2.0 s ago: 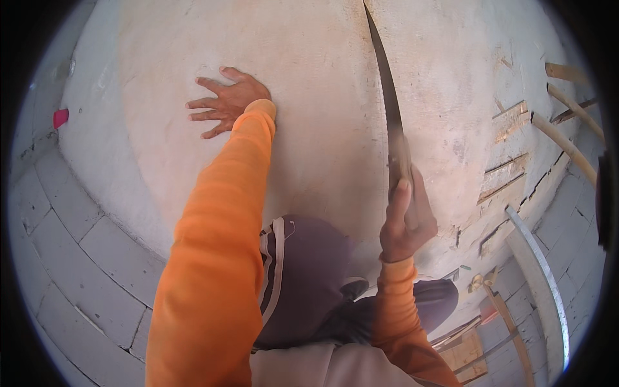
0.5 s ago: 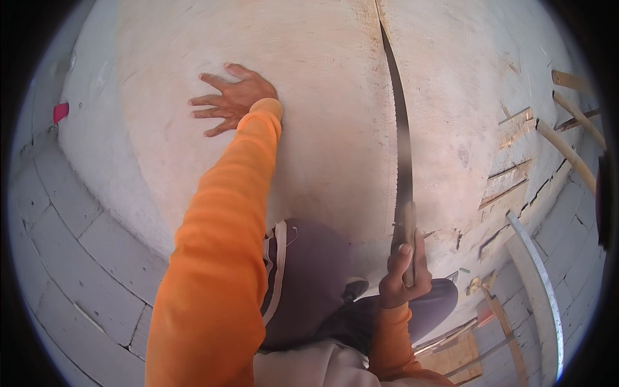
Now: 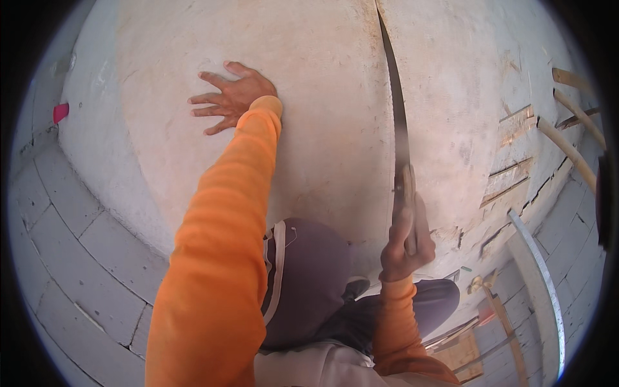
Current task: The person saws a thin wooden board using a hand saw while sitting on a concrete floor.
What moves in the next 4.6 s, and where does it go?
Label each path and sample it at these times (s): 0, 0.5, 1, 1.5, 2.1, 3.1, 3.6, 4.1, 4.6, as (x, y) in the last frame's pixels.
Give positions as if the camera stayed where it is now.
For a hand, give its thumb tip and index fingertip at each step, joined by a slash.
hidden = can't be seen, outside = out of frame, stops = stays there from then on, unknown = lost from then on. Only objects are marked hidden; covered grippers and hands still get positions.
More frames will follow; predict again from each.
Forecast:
hand saw with wooden handle: (401, 145) (398, 92) (396, 68) (397, 68) (404, 159) (404, 186) (408, 171) (402, 129) (400, 88)
right hand: (409, 202)/(419, 184) (412, 165)/(419, 150) (413, 140)/(420, 125) (413, 137)/(422, 121) (407, 208)/(419, 192) (409, 223)/(418, 205) (410, 219)/(419, 202) (408, 190)/(418, 174) (411, 158)/(421, 144)

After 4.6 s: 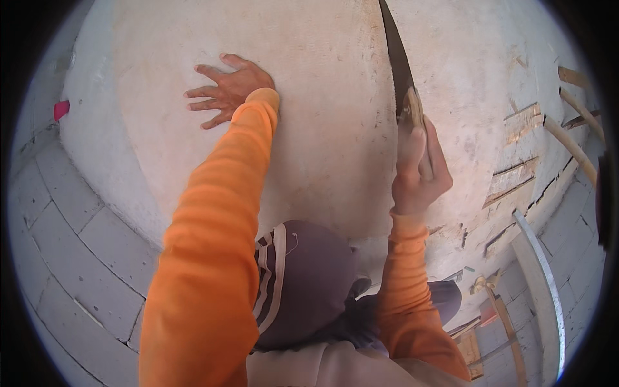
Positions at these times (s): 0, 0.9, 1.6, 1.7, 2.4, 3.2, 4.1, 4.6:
hand saw with wooden handle: (403, 79) (404, 121) (405, 176) (404, 190) (402, 83) (402, 92) (401, 94) (402, 77)
right hand: (414, 154)/(425, 138) (412, 183)/(421, 167) (406, 223)/(417, 206) (404, 238)/(415, 222) (414, 147)/(421, 131) (413, 156)/(422, 141) (408, 157)/(418, 142) (416, 135)/(422, 120)

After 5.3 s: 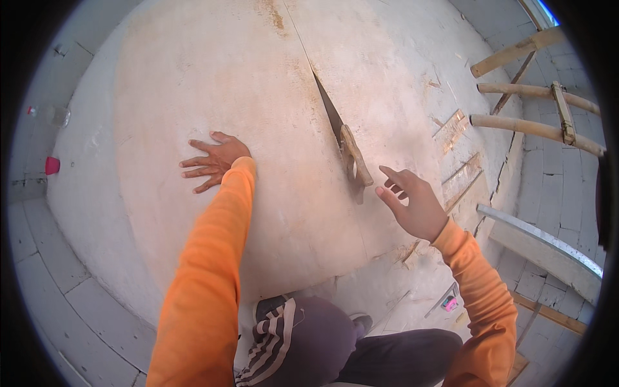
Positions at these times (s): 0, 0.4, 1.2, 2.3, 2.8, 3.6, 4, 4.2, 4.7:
hand saw with wooden handle: (340, 134) (340, 134) (340, 134) (340, 125) (337, 123) (358, 185) (358, 191) (351, 162) (354, 170)
left hand: (213, 136)/(189, 144) (214, 131)/(185, 145) (298, 190)/(266, 176) (324, 274)/(309, 249) (336, 237)/(321, 206) (309, 182)/(289, 163) (309, 180)/(289, 163) stops
right hand: (384, 195)/(386, 174) (402, 248)/(411, 229) (387, 221)/(390, 209) (342, 158)/(350, 140) (344, 147)/(349, 135) (372, 224)/(374, 211) (371, 228)/(377, 213) (364, 201)/(366, 188) (369, 209)/(372, 195)

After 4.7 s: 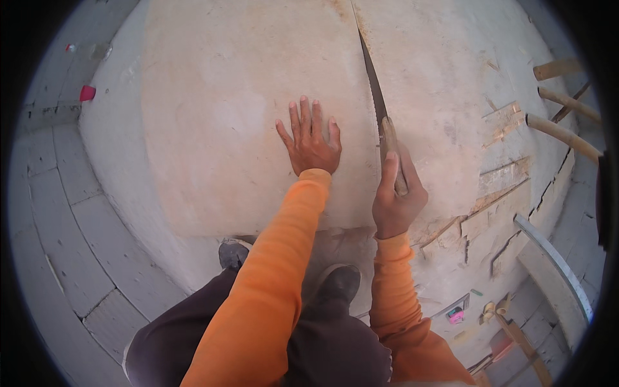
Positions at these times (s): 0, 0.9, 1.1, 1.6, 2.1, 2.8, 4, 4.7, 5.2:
hand saw with wooden handle: (381, 112) (380, 116) (388, 175) (384, 143) (380, 113) (384, 136) (383, 116) (385, 138) (389, 158)
right hand: (392, 163)/(399, 149) (388, 166)/(396, 154) (391, 220)/(400, 206) (391, 191)/(399, 177) (388, 157)/(396, 145) (393, 187)/(401, 172) (391, 169)/(399, 157) (393, 188)/(401, 174) (394, 210)/(403, 196)

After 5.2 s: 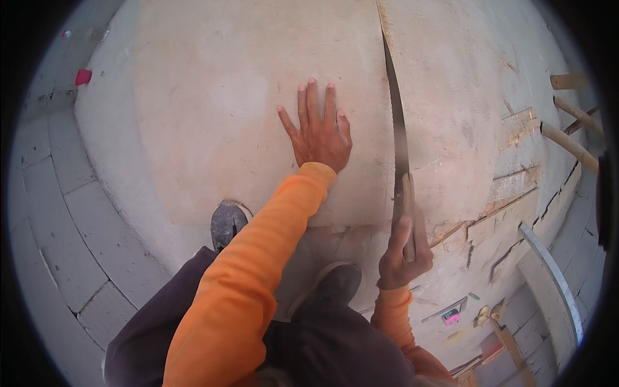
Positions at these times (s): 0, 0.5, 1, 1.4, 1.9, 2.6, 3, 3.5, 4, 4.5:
hand saw with wooden handle: (401, 155) (401, 168) (401, 186) (398, 124) (398, 143) (399, 166) (396, 212) (397, 205) (397, 206) (398, 179)
right hand: (405, 214)/(415, 199) (403, 224)/(415, 208) (400, 240)/(413, 223) (406, 183)/(415, 169) (403, 203)/(414, 188) (402, 225)/(413, 210) (396, 259)/(406, 244) (396, 261)/(406, 245) (396, 262)/(408, 244) (400, 227)/(409, 214)

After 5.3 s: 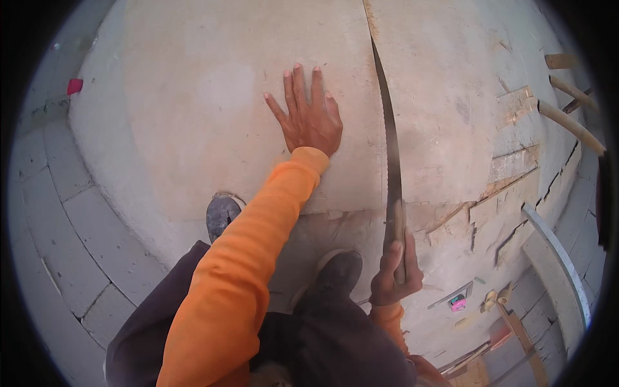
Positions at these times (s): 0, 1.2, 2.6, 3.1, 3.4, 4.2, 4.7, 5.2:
hand saw with wooden handle: (394, 174) (384, 78) (386, 113) (386, 99) (391, 196) (387, 106) (390, 123) (390, 139)
right hand: (392, 216)/(412, 192) (398, 144)/(407, 131) (394, 174)/(405, 159) (396, 164)/(404, 149) (393, 241)/(403, 225) (398, 177)/(409, 163) (398, 190)/(406, 175) (397, 200)/(405, 186)

